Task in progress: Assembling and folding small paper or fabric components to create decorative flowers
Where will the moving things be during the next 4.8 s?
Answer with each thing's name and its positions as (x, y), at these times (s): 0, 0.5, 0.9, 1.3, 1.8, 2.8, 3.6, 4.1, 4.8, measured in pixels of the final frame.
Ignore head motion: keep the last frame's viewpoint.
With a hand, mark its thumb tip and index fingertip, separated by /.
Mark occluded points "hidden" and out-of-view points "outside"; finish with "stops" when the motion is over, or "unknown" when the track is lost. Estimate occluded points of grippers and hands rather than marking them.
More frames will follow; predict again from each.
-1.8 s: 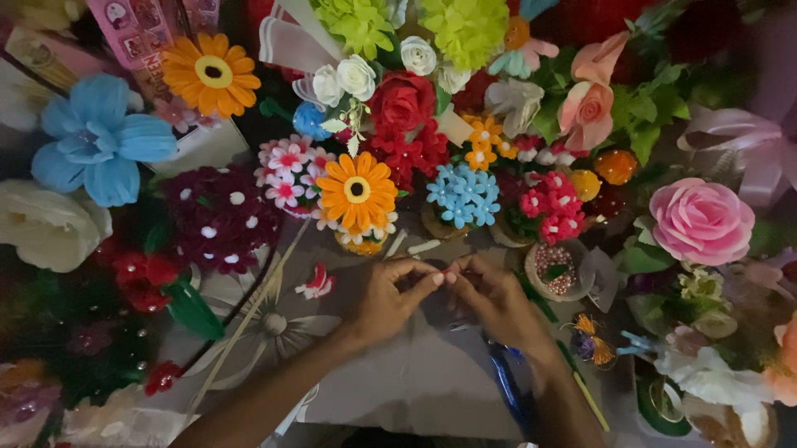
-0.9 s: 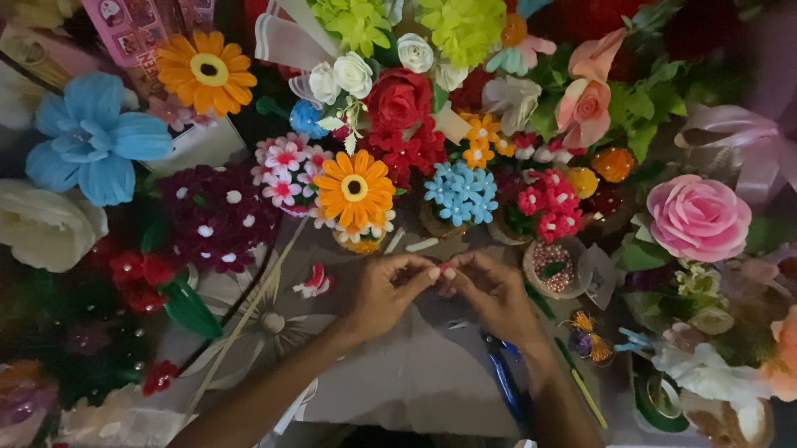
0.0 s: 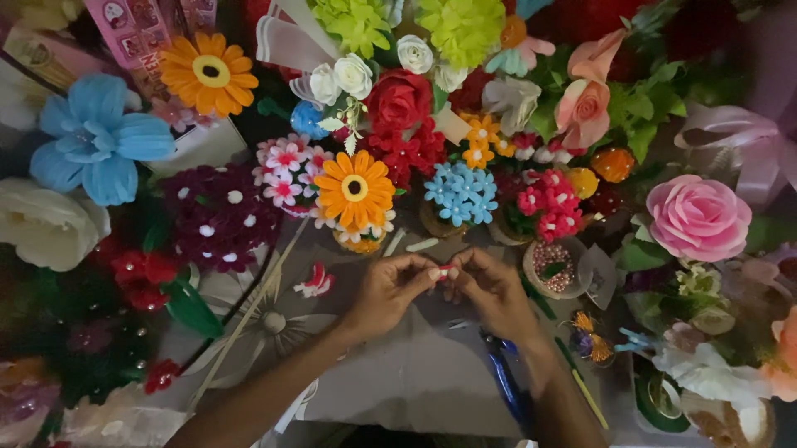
left hand: (445, 269)/(443, 278) (443, 273)/(442, 271) (438, 268)/(437, 270) (438, 265)/(436, 270) (442, 270)/(440, 270) (441, 274)/(438, 276) (443, 287)/(440, 289) (445, 290)/(439, 299) (439, 294)/(433, 295)
right hand: (448, 271)/(449, 276) (449, 270)/(448, 273) (445, 269)/(443, 269) (445, 268)/(443, 269) (443, 271)/(444, 272) (442, 272)/(442, 273) (452, 283)/(447, 274) (452, 287)/(446, 275) (438, 295)/(433, 289)

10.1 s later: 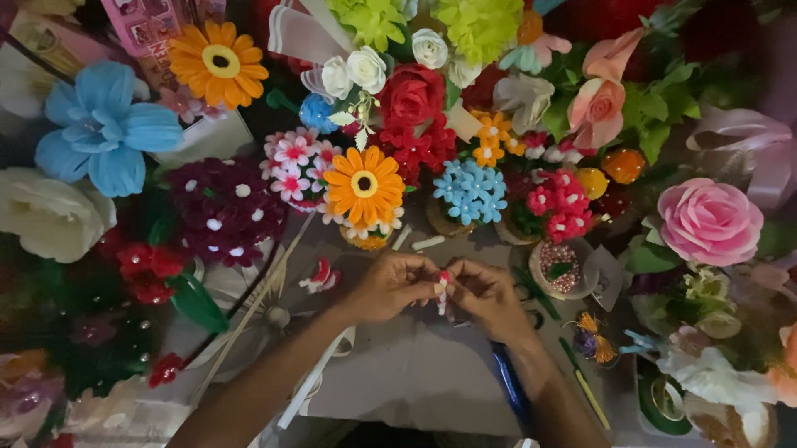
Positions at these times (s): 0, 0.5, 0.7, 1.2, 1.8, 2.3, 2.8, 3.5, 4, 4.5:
red and white pipe-cleaner petal: (443, 285) (446, 286) (446, 286) (447, 282) (451, 283) (451, 283) (441, 257) (441, 267) (443, 272) (449, 278)
left hand: (447, 287)/(442, 287) (447, 292)/(443, 291) (448, 291)/(445, 289) (445, 288)/(442, 289) (447, 291)/(443, 292) (448, 293)/(446, 290) (439, 263)/(435, 265) (440, 266)/(440, 271) (443, 270)/(443, 275) (443, 276)/(441, 281)
right hand: (443, 288)/(447, 295) (441, 290)/(443, 294) (441, 289)/(445, 293) (440, 292)/(445, 290) (442, 292)/(445, 291) (435, 294)/(434, 289) (442, 275)/(445, 274) (450, 284)/(451, 284) (449, 276)/(451, 281) (453, 283)/(453, 288)

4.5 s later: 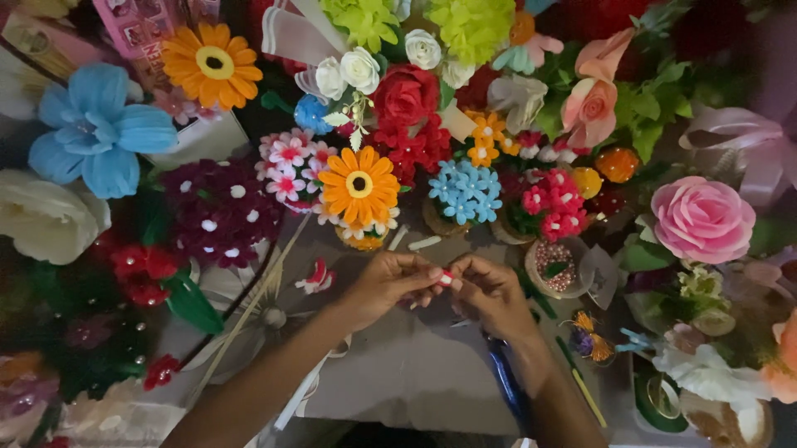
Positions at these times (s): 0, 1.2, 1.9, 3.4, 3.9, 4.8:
right hand: (450, 283)/(450, 288) (451, 269)/(448, 272) (451, 263)/(446, 265) (442, 265)/(441, 268) (450, 264)/(449, 264) (458, 266)/(452, 270)

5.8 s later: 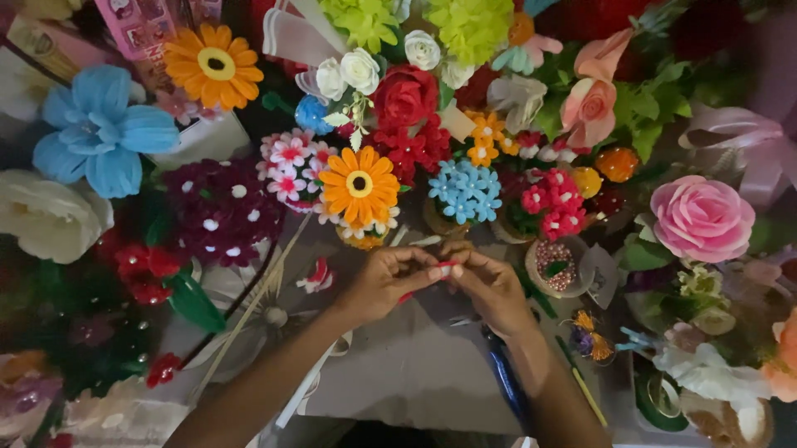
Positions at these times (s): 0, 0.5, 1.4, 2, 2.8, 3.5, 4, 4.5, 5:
right hand: (451, 267)/(451, 268) (446, 269)/(445, 273) (443, 267)/(443, 271) (449, 269)/(443, 267) (451, 261)/(448, 265) (464, 257)/(450, 267) (453, 266)/(450, 268) (461, 263)/(456, 263) (460, 265)/(455, 267)

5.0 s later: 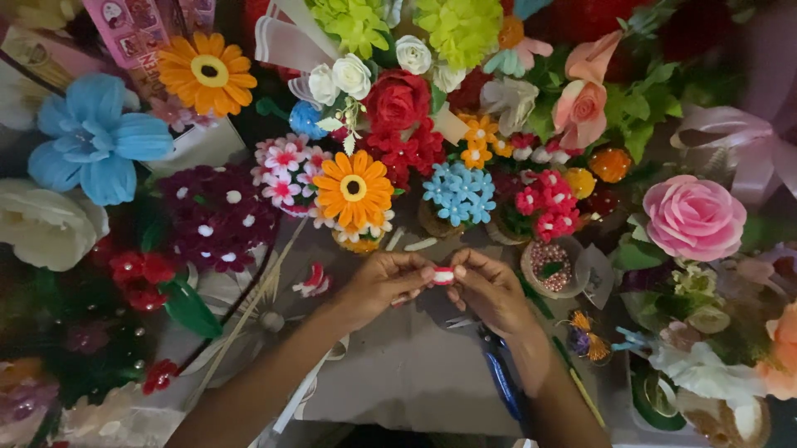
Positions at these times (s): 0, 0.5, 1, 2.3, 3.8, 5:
red and white pipe-cleaner petal: (443, 275) (443, 268) (443, 271) (442, 280) (442, 275) (309, 268)
left hand: (429, 274)/(433, 277) (428, 274)/(431, 271) (433, 274)/(435, 274) (442, 294)/(436, 286) (438, 285)/(434, 283) (306, 279)/(303, 271)
right hand: (455, 267)/(451, 269) (466, 254)/(451, 265) (454, 263)/(449, 268) (449, 270)/(447, 279) (452, 263)/(449, 271) (429, 290)/(425, 273)

